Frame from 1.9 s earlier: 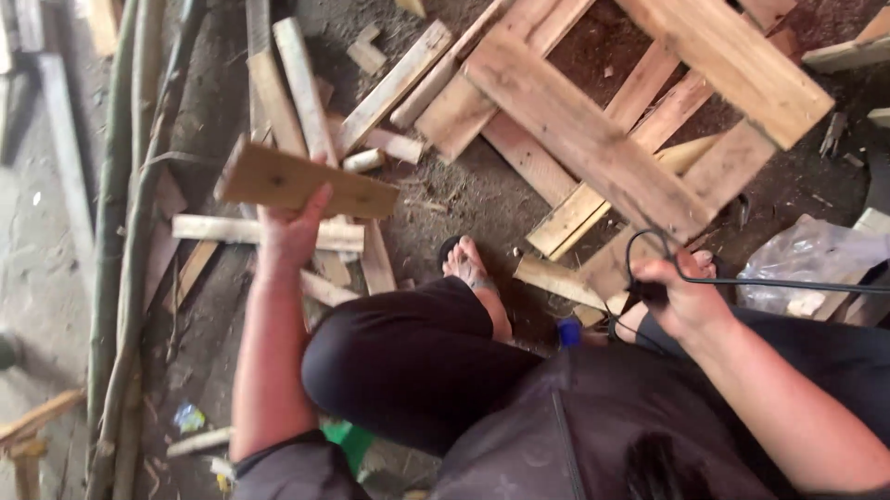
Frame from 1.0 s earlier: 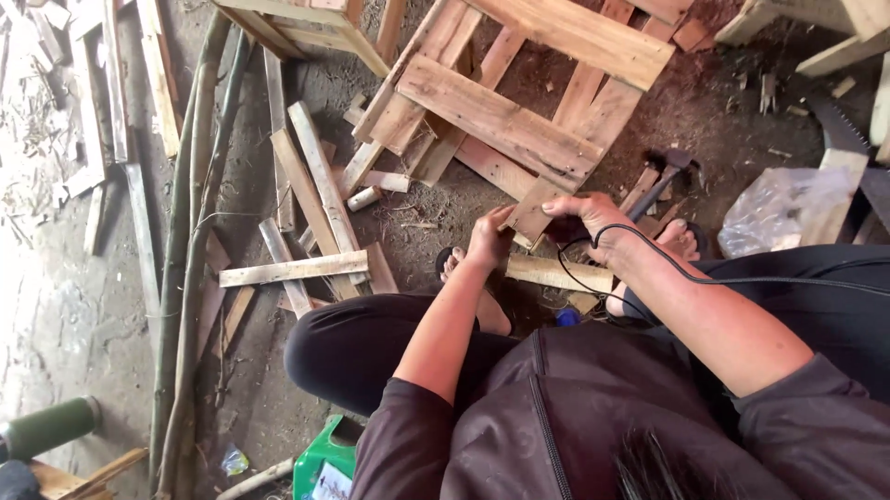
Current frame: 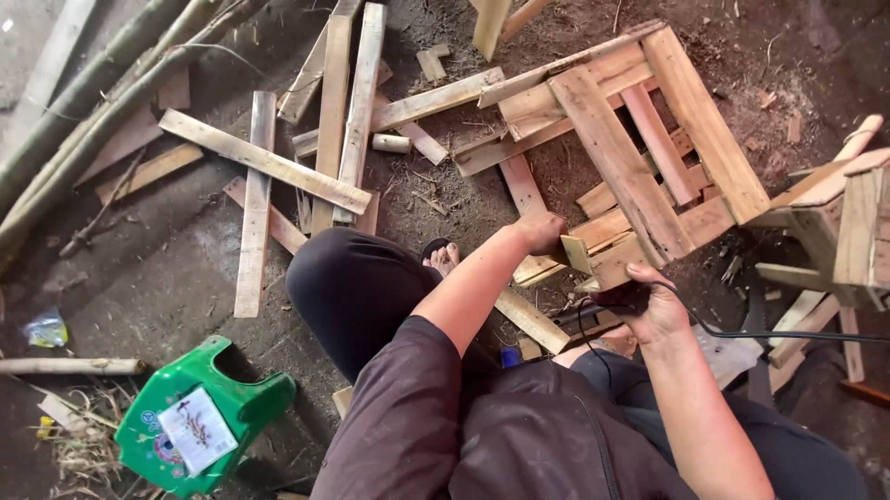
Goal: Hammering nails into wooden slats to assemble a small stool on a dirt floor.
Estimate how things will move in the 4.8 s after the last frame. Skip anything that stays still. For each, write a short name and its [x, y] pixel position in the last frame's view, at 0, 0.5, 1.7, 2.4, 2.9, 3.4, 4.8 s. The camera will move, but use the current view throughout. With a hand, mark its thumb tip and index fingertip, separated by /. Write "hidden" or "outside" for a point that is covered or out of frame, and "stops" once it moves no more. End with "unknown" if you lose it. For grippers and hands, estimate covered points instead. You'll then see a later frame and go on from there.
short wooden slat: [576, 254] [575, 260] [652, 243] [646, 246] [664, 250] [664, 243] [663, 236]
partly built wooden stool frame: [633, 153] [625, 148] [676, 154] [678, 159] [694, 172] [712, 175] [716, 161]
clear plastic bag of nails: [726, 354] [726, 354] [726, 354] [726, 354] [726, 354] [726, 354] [633, 364]
left hand: [560, 253]/[557, 247] [558, 250]/[560, 250] [642, 262]/[639, 218] [633, 261]/[628, 221] [639, 259]/[633, 220] [638, 253]/[638, 206] [641, 253]/[650, 203]
right hand: [626, 262]/[629, 267] [629, 260]/[628, 259] [620, 243]/[605, 255] [623, 254]/[605, 251] [843, 361]/[855, 337] [751, 466]/[748, 453] [584, 374]/[587, 372]

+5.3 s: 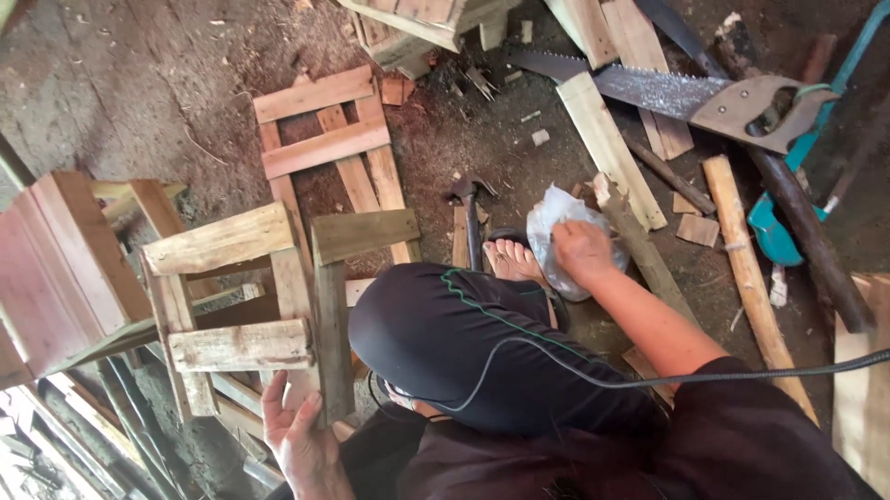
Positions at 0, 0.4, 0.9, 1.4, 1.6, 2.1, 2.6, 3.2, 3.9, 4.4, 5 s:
short wooden slat: [332, 333] [363, 297] [361, 284] [364, 309] [351, 323] [339, 318] [339, 323] [343, 313] [349, 303] stops
partly built wooden stool frame: [253, 306] [288, 268] [289, 253] [292, 281] [272, 302] [263, 323] [261, 326] [268, 313] [275, 304] stops
clear plastic bag of nails: [567, 239] [611, 200] stops
small nails: hidden hidden hidden hidden hidden [304, 372] [330, 379] [333, 378] [339, 374] [335, 376] [332, 384]
left hand: [313, 402]/[278, 373] [349, 373]/[319, 343] [350, 353]/[316, 326] [347, 367]/[318, 341] [340, 372]/[308, 358] [339, 379]/[327, 375] [348, 391]/[331, 382] [347, 385]/[336, 382] [356, 382]/[342, 378] [346, 389]/[343, 382] [349, 380]/[343, 384]
right hand: [559, 241]/[556, 226] [539, 171]/[544, 181] [560, 167]/[564, 162] [436, 193]/[433, 194] [332, 369]/[314, 386] [328, 388]/[331, 383] [330, 386]/[335, 381] [335, 380]/[342, 373] [339, 373]/[349, 373] [341, 368]/[348, 369] [348, 378]/[340, 383]

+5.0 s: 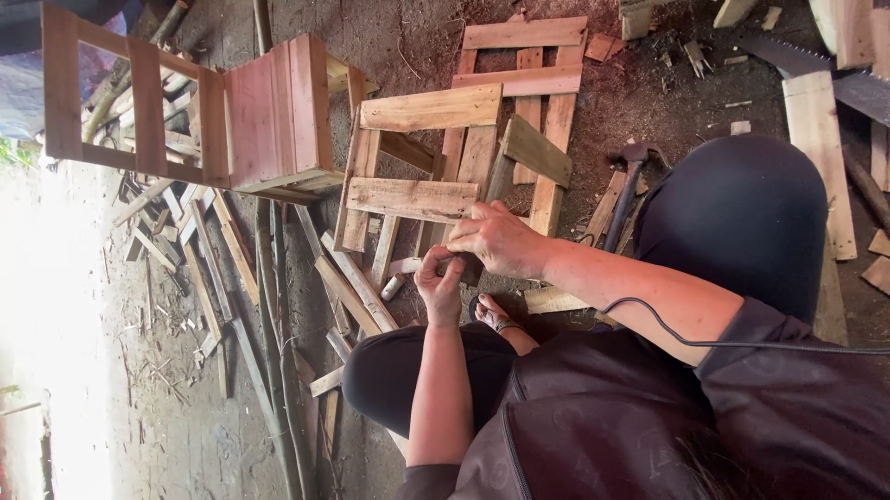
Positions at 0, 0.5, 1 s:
short wooden slat: [496, 187] [489, 196] [481, 211]
partly built wooden stool frame: [434, 167] [422, 174] [410, 161]
right hand: [468, 251]/[458, 253] [479, 248]/[449, 253] [600, 199]/[603, 192]

